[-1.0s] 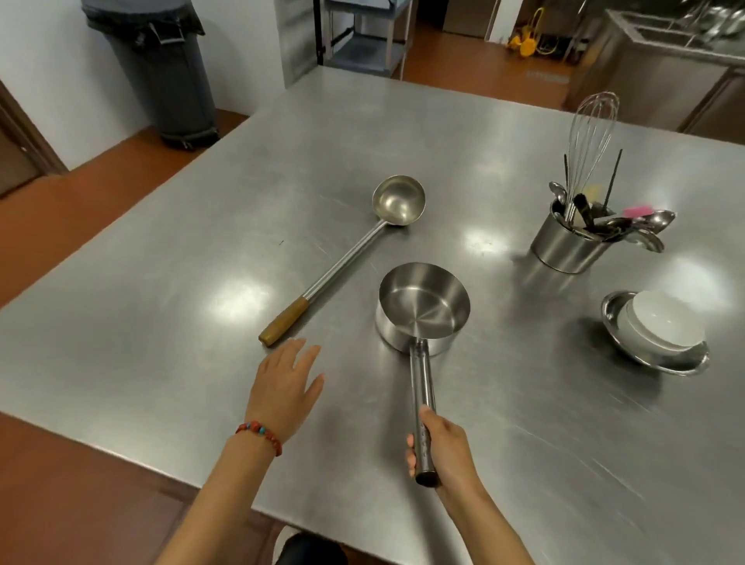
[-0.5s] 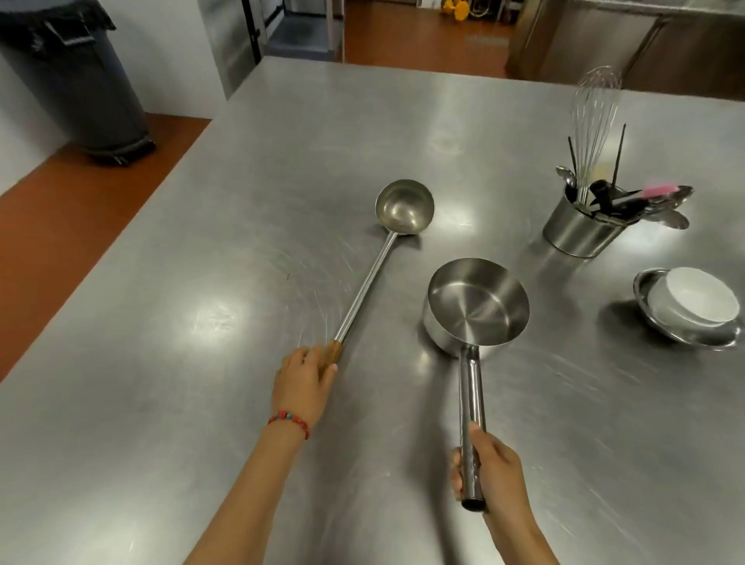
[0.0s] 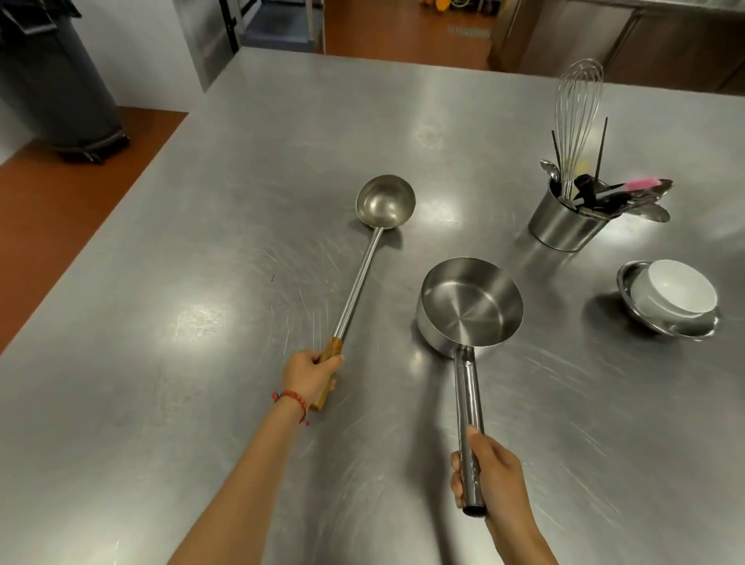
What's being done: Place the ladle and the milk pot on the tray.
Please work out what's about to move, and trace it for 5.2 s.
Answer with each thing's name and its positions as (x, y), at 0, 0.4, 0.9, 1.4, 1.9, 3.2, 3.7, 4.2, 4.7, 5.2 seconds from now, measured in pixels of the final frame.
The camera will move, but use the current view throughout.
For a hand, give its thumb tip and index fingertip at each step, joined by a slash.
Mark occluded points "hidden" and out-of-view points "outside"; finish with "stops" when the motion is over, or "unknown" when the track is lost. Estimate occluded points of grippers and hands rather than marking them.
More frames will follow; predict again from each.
steel ladle with wooden handle: (364, 268) (366, 285) (327, 384) outside hidden hidden hidden hidden hidden hidden
steel milk pot with long handle: (469, 320) (467, 330) (465, 353) (240, 476) outside hidden hidden hidden hidden hidden
left hand: (340, 360)/(333, 368) (348, 359)/(354, 382) (325, 481)/(337, 507) outside outside unknown
right hand: (465, 427)/(457, 448) (462, 444)/(455, 469) (480, 484)/(479, 513) outside outside outside outside unknown

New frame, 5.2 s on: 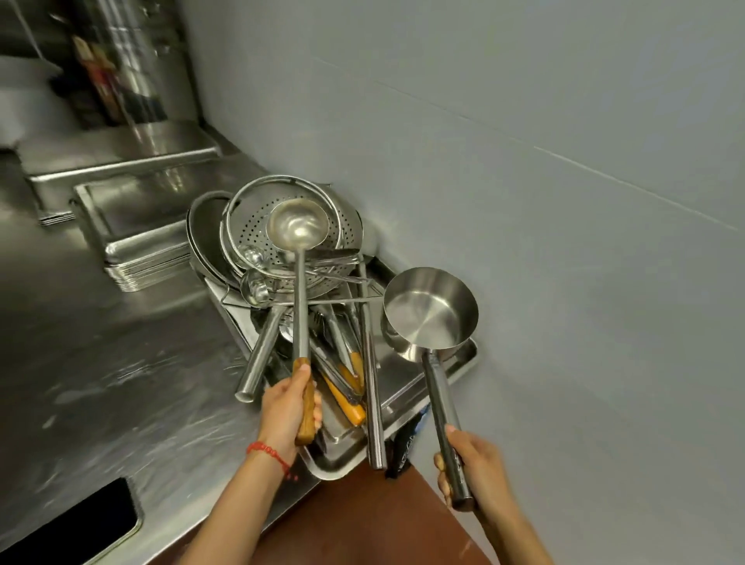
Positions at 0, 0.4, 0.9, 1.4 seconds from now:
left hand: (309, 363)/(315, 383) (321, 343)/(327, 361) (314, 344)/(324, 362) (314, 350)/(322, 362)
right hand: (444, 425)/(443, 451) (462, 424)/(467, 452) (450, 414)/(451, 437) (447, 410)/(442, 422)

